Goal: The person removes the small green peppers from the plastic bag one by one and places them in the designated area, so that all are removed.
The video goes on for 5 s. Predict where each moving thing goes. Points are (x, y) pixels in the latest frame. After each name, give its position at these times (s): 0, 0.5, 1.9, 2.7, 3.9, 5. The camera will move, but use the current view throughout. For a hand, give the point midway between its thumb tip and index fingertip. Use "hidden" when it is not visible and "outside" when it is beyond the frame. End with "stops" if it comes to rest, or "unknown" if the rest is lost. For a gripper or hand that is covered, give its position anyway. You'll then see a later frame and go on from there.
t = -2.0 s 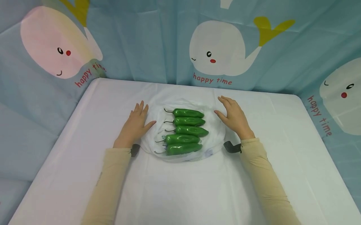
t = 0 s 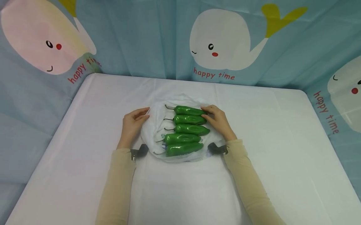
small green pepper: (190, 111) (190, 111) (197, 105) (211, 98) (226, 98) (222, 98)
right hand: (198, 112) (198, 113) (206, 109) (218, 105) (231, 104) (226, 107)

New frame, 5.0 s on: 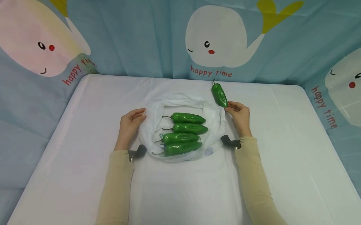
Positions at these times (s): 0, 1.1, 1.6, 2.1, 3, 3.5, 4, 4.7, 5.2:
right hand: (224, 105) (227, 105) (227, 102) (224, 100) (206, 106) (201, 110) (198, 114) (195, 117) (194, 119)

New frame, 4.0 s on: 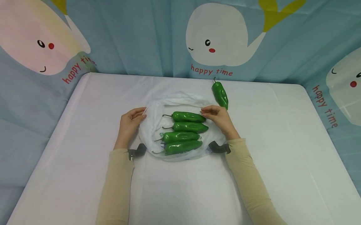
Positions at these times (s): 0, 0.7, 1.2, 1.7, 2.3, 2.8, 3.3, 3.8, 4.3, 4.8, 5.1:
small green pepper: (188, 117) (187, 117) (187, 117) (187, 118) (188, 117) (190, 116) (191, 114) (194, 109) (198, 103) (204, 98) (208, 95)
right hand: (199, 113) (195, 116) (195, 118) (195, 119) (197, 118) (199, 117) (200, 115) (204, 111) (208, 107) (214, 103) (217, 102)

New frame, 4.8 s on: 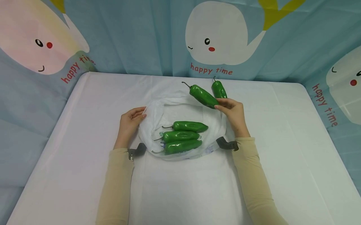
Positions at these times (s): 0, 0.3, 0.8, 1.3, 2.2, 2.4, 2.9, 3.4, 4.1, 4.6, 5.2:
small green pepper: (204, 97) (208, 94) (221, 90) (233, 92) (230, 94) stops
right hand: (213, 102) (217, 101) (228, 98) (238, 99) (234, 104) (234, 104) (231, 104) (231, 103) (232, 104) (234, 101) (220, 104)

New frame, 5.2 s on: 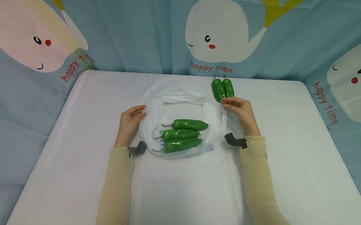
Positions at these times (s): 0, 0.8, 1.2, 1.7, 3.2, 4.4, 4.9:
right hand: (220, 102) (205, 109) (201, 112) (198, 116) (193, 126) (196, 122) (197, 119)

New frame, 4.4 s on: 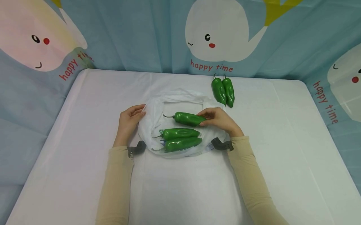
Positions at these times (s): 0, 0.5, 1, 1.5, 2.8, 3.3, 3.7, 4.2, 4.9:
small green pepper: (191, 119) (191, 117) (192, 114) (194, 112) (199, 104) (201, 102) (202, 100) (206, 98) (210, 95)
right hand: (195, 121) (197, 119) (198, 116) (198, 114) (204, 108) (206, 107) (207, 106) (210, 103) (214, 101)

